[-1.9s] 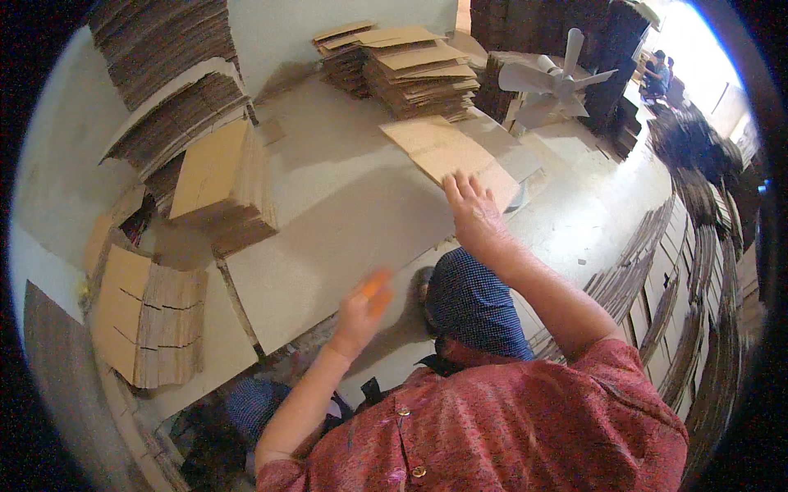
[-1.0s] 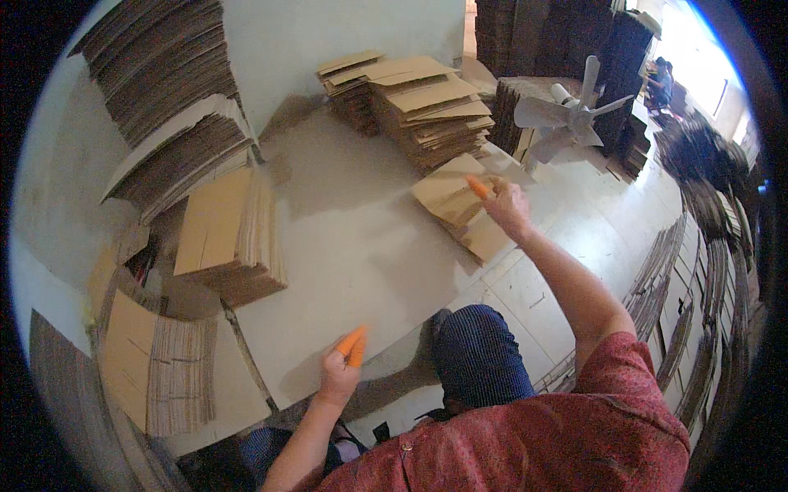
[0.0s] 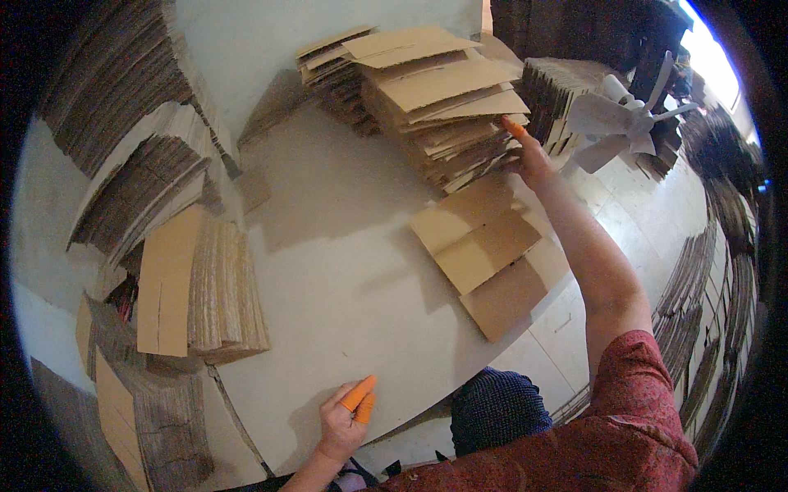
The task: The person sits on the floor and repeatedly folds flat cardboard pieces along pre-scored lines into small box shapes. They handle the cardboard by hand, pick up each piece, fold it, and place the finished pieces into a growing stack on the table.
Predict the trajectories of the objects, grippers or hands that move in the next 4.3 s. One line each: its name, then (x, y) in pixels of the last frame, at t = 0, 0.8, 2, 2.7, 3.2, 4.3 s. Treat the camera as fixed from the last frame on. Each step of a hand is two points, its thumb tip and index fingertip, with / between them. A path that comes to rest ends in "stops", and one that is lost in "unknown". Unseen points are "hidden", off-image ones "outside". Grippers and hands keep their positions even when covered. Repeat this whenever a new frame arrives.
single-slot cardboard sheet: (169, 280) (169, 280) (169, 280) (160, 292) (346, 394) (296, 454)
double-slot cardboard sheet: (119, 416) (119, 416) (119, 416) (119, 416) (120, 423) (268, 487)
left hand: (371, 395)/(371, 381) (366, 395)/(366, 382) (289, 424)/(276, 407) (152, 343)/(147, 322) (174, 449)/(131, 435) (278, 491)/(275, 474)
right hand: (511, 121)/(499, 122) (491, 106)/(468, 112) (522, 313)/(514, 323) (505, 376)/(489, 360) (384, 430)/(388, 425) outside/(360, 491)

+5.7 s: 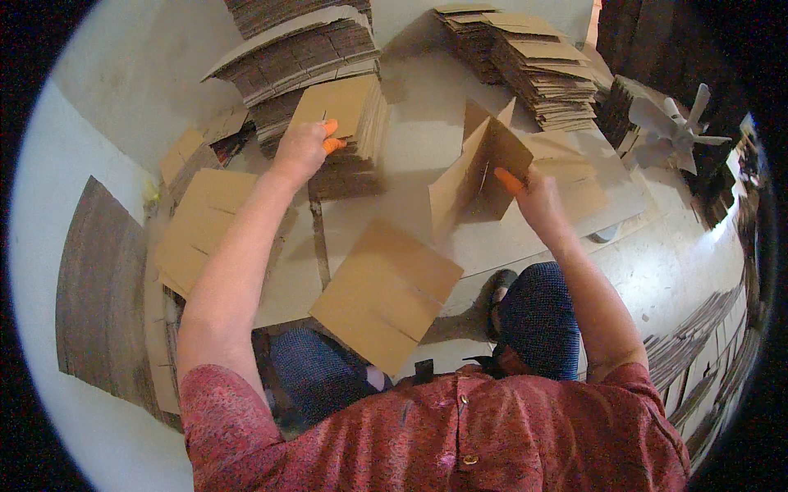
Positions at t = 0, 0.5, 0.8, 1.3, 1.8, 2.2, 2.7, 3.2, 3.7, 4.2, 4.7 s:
single-slot cardboard sheet: (497, 157) (495, 160) (495, 160) (509, 161) (523, 163) (533, 164) (538, 170) (564, 190) (583, 170) (562, 202) (562, 202)
double-slot cardboard sheet: (465, 178) (456, 187) (456, 187) (456, 195) (464, 208) (488, 193) (501, 180) (537, 192) (574, 168) (555, 179) (555, 179)
double-slot cardboard sheet: (385, 295) (385, 295) (385, 295) (385, 295) (385, 295) (385, 295) (385, 295) (385, 295) (401, 290) (377, 268) (333, 307)
single-slot cardboard sheet: (335, 107) (375, 87) (534, 105) (522, 116) (495, 158) (486, 187) (494, 209) (531, 201) (574, 168) (555, 179) (555, 179)
left hand: (338, 143)/(330, 121) (350, 130)/(352, 106) (449, 205)/(430, 167) (433, 215)/(432, 204) (447, 220)/(444, 209) (449, 223)/(446, 212) (459, 225)/(456, 192) (515, 245)/(529, 205) (434, 369)/(422, 302) (381, 335)/(378, 309) (346, 231)/(330, 192)
right hand: (507, 172)/(516, 172) (512, 137)/(495, 123) (568, 129)/(557, 111) (544, 157)/(535, 152) (514, 193)/(511, 196) (504, 209)/(508, 214) (546, 210)/(559, 190) (537, 213)/(524, 195) (554, 198)/(560, 168) (500, 211)/(509, 203) (436, 245)/(433, 241)

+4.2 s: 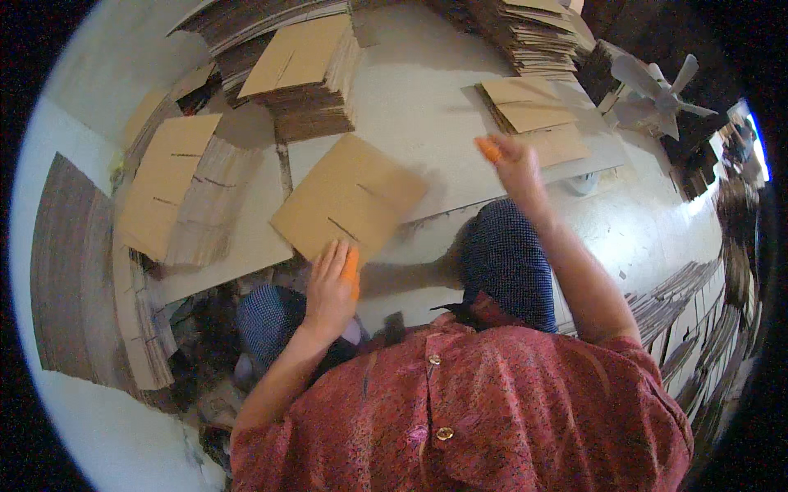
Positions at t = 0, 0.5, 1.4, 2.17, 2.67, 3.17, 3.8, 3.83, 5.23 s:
double-slot cardboard sheet: (348, 200) (300, 232) (300, 232) (300, 232) (335, 240) (333, 241) (331, 192) (332, 191) (382, 150)
single-slot cardboard sheet: (295, 55) (295, 55) (368, 194) (405, 198) (462, 171) (450, 180) (485, 155) (485, 155) (433, 128)
left hand: (356, 278)/(351, 250) (315, 164)/(298, 124) (387, 250)/(382, 211) (387, 273)/(387, 242) (341, 314)/(340, 246) (297, 311)/(327, 249) (361, 247)/(347, 201) (353, 246)/(340, 202) (300, 84)/(291, 71)
right hand: (478, 146)/(488, 140) (412, 179)/(407, 176) (457, 168)/(441, 167) (441, 209)/(435, 198) (484, 204)/(475, 196) (473, 201)/(463, 196) (509, 192)/(503, 181) (507, 194)/(501, 183) (439, 152)/(445, 140)

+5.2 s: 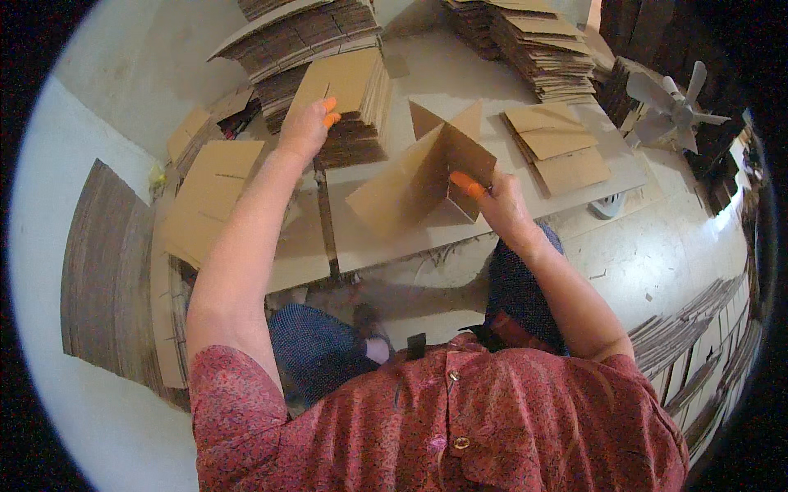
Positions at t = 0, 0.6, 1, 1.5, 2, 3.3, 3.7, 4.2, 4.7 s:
double-slot cardboard sheet: (412, 178) (398, 207) (402, 203) (393, 219) (393, 219) (434, 188) (438, 172) (528, 106) (548, 141)
single-slot cardboard sheet: (458, 157) (444, 211) (444, 211) (444, 211) (444, 211) (480, 156) (473, 157) (528, 106) (548, 141)
single-slot cardboard sheet: (337, 84) (481, 93) (483, 100) (434, 108) (485, 104) (438, 195) (439, 201) (528, 106) (548, 141)
single-slot cardboard sheet: hidden hidden hidden hidden (301, 97) (319, 153) (319, 153) (319, 153) (311, 147)
left hand: (337, 115)/(328, 102) (387, 192)/(371, 150) (385, 211)/(376, 190) (355, 138)/(350, 124) (274, 125)/(269, 122) (414, 226)/(409, 216) (373, 226)/(406, 179) (444, 235)/(418, 180) (333, 193)/(305, 168)
right hand: (464, 181)/(470, 169) (504, 127)/(490, 117) (488, 162)/(483, 150) (484, 129)/(472, 119) (497, 151)/(493, 150) (461, 217)/(461, 213) (523, 162)/(540, 139) (547, 169)/(550, 128) (522, 173)/(527, 153)

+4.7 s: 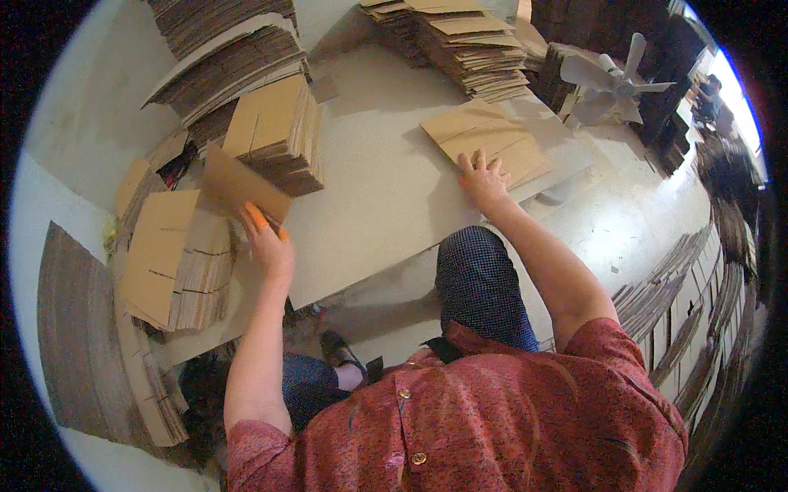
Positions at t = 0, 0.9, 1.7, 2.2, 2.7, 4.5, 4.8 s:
double-slot cardboard sheet: (485, 141) (481, 185) stops
single-slot cardboard sheet: (485, 141) (502, 145) stops
single-slot cardboard sheet: (485, 141) (502, 145) stops
single-slot cardboard sheet: (246, 187) (350, 226) (384, 187) (380, 181) (385, 176) (411, 204) (411, 204)
double-slot cardboard sheet: (158, 256) (153, 262) (297, 263) (321, 265) (339, 250) (361, 214) (375, 205)
double-slot cardboard sheet: hidden hidden (287, 277) (343, 291) stops
single-slot cardboard sheet: (265, 116) (265, 116) (265, 116) (265, 116) (265, 116) (437, 85) (440, 90)
left hand: (275, 230)/(244, 209) (204, 267)/(158, 250) (328, 281)/(327, 272) (322, 234)/(322, 244) (337, 217)/(337, 213) (363, 199)/(330, 155) (358, 212)/(353, 200)
right hand: (463, 178)/(465, 156) (388, 228)/(392, 229) (424, 224)/(420, 218) (416, 217)/(413, 211) (418, 207)/(438, 218) (465, 104)/(453, 89) (461, 136)/(448, 124)

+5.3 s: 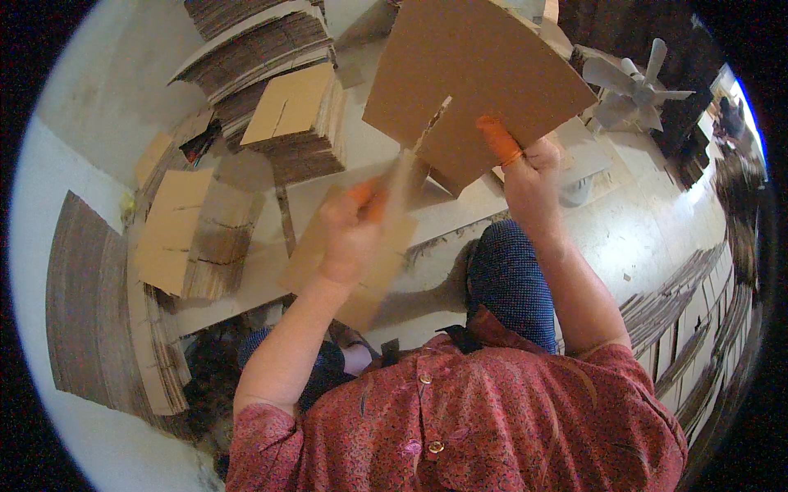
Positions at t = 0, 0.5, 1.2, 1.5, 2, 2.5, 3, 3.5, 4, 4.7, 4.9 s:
single-slot cardboard sheet: (441, 184) (454, 158) (468, 130) (478, 131) (496, 87) (511, 130) (507, 140) stops
double-slot cardboard sheet: (399, 191) (404, 197) (423, 158) (432, 149) (493, 89) (511, 130) (507, 140) stops
double-slot cardboard sheet: (357, 271) (357, 271) (357, 271) (357, 271) (357, 271) (357, 271) (357, 271) (334, 241) (363, 256) (372, 183) (372, 183)
single-slot cardboard sheet: (474, 89) (455, 106) (426, 168) (434, 172) (495, 88) (511, 130) (507, 140) stops
single-slot cardboard sheet: (288, 105) (288, 105) (288, 105) (288, 105) (288, 105) (295, 99) (432, 156) (434, 160) (392, 197) (406, 161) (406, 161)
left hand: (386, 198)/(382, 184) (386, 202)/(384, 187) (401, 190)/(389, 171) (363, 172)/(405, 147) (431, 194)/(406, 141) (284, 137)/(279, 119) (399, 247)/(388, 209) (343, 243)/(342, 248) (365, 212)/(365, 210) (291, 127)/(288, 115) (279, 128)/(276, 122)
right hand: (490, 131)/(481, 124) (476, 152)/(469, 145) (448, 197)/(448, 191) (513, 136)/(514, 123) (516, 144)/(514, 109) (490, 164)/(495, 147) (453, 147)/(443, 147) (448, 207)/(444, 190) (412, 221)/(414, 217) (437, 153)/(453, 124) (431, 123)/(433, 100)

